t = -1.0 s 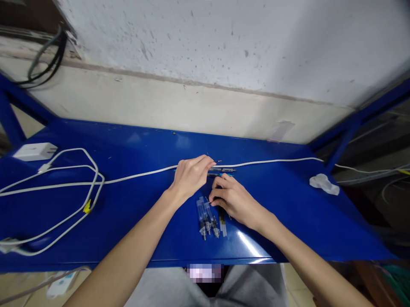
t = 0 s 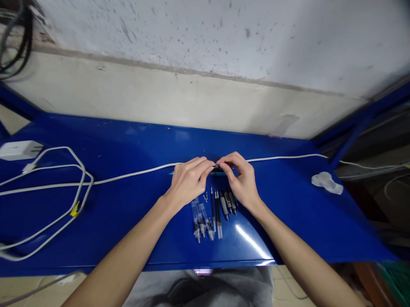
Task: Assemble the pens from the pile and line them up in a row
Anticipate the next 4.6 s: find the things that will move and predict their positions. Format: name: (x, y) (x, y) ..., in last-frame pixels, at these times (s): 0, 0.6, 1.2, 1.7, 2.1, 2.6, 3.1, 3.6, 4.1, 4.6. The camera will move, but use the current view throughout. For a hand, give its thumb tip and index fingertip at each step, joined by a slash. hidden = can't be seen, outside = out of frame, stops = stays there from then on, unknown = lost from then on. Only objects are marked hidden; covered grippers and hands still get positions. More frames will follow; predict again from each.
blue pen grip section: (235, 196) (235, 196) (235, 196) (235, 196) (235, 196) (235, 196) (235, 196) (232, 186) (218, 149) (222, 160)
left hand: (211, 166)/(215, 167) (212, 169)/(216, 169) (215, 172)/(216, 174) (214, 169)/(218, 167) (217, 172)/(213, 172) (214, 168)/(214, 166) (214, 170)/(215, 172) (213, 173)/(215, 175) (209, 165)/(211, 166) (209, 163)/(210, 163)
right hand: (222, 163)/(217, 165) (218, 166)/(220, 169) (217, 169)/(223, 171) (221, 166)/(219, 168) (217, 170)/(216, 174) (235, 203)/(231, 172) (235, 213)/(230, 182) (237, 191)/(235, 189) (230, 149)/(226, 149) (230, 156)/(225, 157)

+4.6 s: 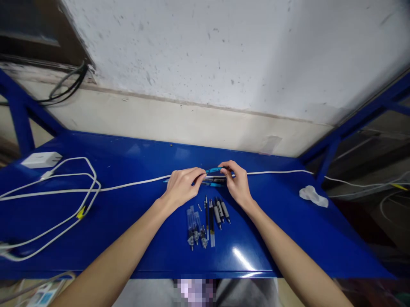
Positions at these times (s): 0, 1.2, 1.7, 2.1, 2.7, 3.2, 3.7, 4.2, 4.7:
blue pen grip section: (215, 170) (216, 171) (215, 170) (214, 170) (213, 172) (206, 180) (210, 179) (210, 181) (214, 179)
left hand: (204, 173)/(205, 173) (205, 175)/(207, 176) (206, 175)/(207, 175) (206, 174)/(207, 173) (206, 174)/(206, 174) (200, 179)/(209, 174) (200, 180)/(209, 174) (208, 184)/(216, 169) (207, 189)/(224, 164)
right hand: (222, 167)/(218, 168) (221, 167)/(218, 167) (220, 167)/(218, 166) (221, 167)/(218, 165) (217, 168)/(220, 176) (206, 181)/(204, 181) (206, 180)/(205, 180) (209, 176)/(215, 188) (206, 180)/(202, 177)

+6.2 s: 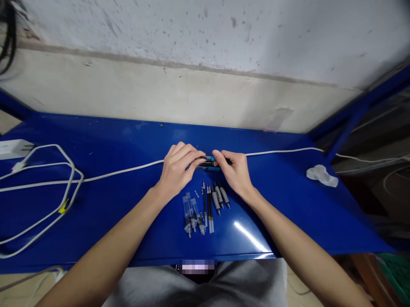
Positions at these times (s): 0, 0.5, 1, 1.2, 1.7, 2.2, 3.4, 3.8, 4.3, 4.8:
clear pen barrel with blue clicker: (200, 159) (197, 158) (203, 164) (206, 166) (204, 165) (196, 173) stops
blue pen grip section: (220, 160) (221, 160) (220, 166) (218, 170) (218, 169) (213, 174) stops
clear pen barrel with dark clicker: (187, 217) (187, 217) (187, 217) (187, 217) (187, 217) (187, 217) (190, 216) (190, 198) (190, 173) (190, 145)
left hand: (205, 159)/(205, 157) (199, 156)/(198, 159) (201, 168)/(199, 171) (198, 170)/(198, 173) (201, 171)/(197, 173) (199, 161)/(189, 174) (190, 193)/(190, 187) (186, 185)/(187, 180) (191, 157)/(195, 160) (196, 142)/(200, 142)
right hand: (213, 152)/(215, 167) (211, 155)/(214, 165) (225, 148)/(224, 167) (224, 149)/(226, 168) (218, 154)/(221, 172) (216, 154)/(219, 172) (213, 156)/(216, 174) (214, 156)/(217, 173) (216, 154)/(219, 172) (217, 154)/(220, 172)

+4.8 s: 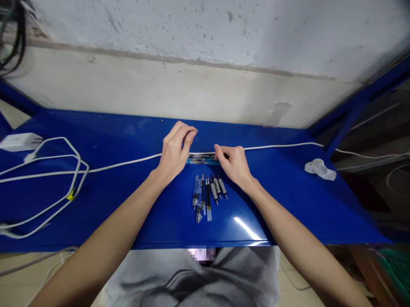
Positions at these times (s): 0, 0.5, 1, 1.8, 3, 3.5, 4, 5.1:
clear pen barrel with dark clicker: (188, 136) (192, 144) hidden hidden hidden (197, 156) (198, 154) (198, 151)
black ink refill: (209, 200) (209, 200) (209, 200) (220, 133) (219, 134) (222, 131) (223, 131) hidden
left hand: (194, 133)/(198, 134) (201, 140)/(200, 144) (200, 141)/(199, 145) (204, 146)/(206, 147) (210, 151)/(210, 151) (213, 152)/(213, 153) (213, 151)/(213, 152) (209, 149)/(206, 155)
right hand: (214, 146)/(218, 164) (207, 201)/(203, 170) (208, 224)/(197, 172) (208, 149)/(238, 111) (211, 152)/(232, 113) (213, 152)/(222, 123) (214, 150)/(219, 127) (210, 146)/(212, 145)

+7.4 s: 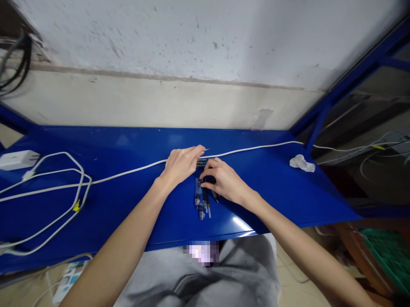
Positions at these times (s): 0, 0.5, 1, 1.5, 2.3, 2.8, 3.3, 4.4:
gray pen grip section: (213, 190) (213, 190) (213, 190) (213, 190) (213, 190) (213, 190) (213, 190) (216, 153)
left hand: (201, 152)/(205, 151) (200, 152)/(203, 152) (196, 152)/(202, 154) (200, 154)/(204, 156) (200, 155)/(204, 159) (210, 160)/(204, 163) (207, 155)/(208, 155) (205, 157)/(204, 163)
right hand: (201, 185)/(201, 180) (199, 183)/(199, 181) (199, 169)/(200, 167) (207, 150)/(209, 147) (207, 154)/(209, 150) (204, 157)/(212, 160) (217, 183)/(213, 168) (219, 139)/(214, 155)

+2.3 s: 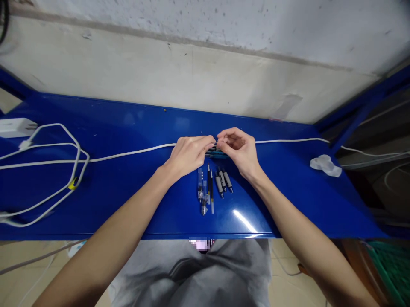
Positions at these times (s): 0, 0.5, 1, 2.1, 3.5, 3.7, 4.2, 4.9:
clear pen barrel with dark clicker: (202, 145) hidden hidden (201, 147) (198, 142) (197, 140) (196, 146) (207, 136)
gray pen grip section: (219, 185) (219, 185) (219, 185) (228, 143) (222, 136) (219, 136) (222, 147) (229, 137)
left hand: (208, 143)/(212, 148) (220, 150)/(212, 153) (217, 144)/(218, 144) (214, 146)/(212, 152) (213, 139)/(211, 142) (212, 139)/(208, 142) (216, 151)/(228, 130) (208, 135)/(209, 135)
right hand: (217, 143)/(220, 138) (214, 147)/(222, 151) (225, 178)/(222, 160) (234, 125)/(224, 145) (230, 126)/(222, 134) (224, 131)/(220, 134) (213, 142)/(211, 150) (217, 136)/(219, 132)

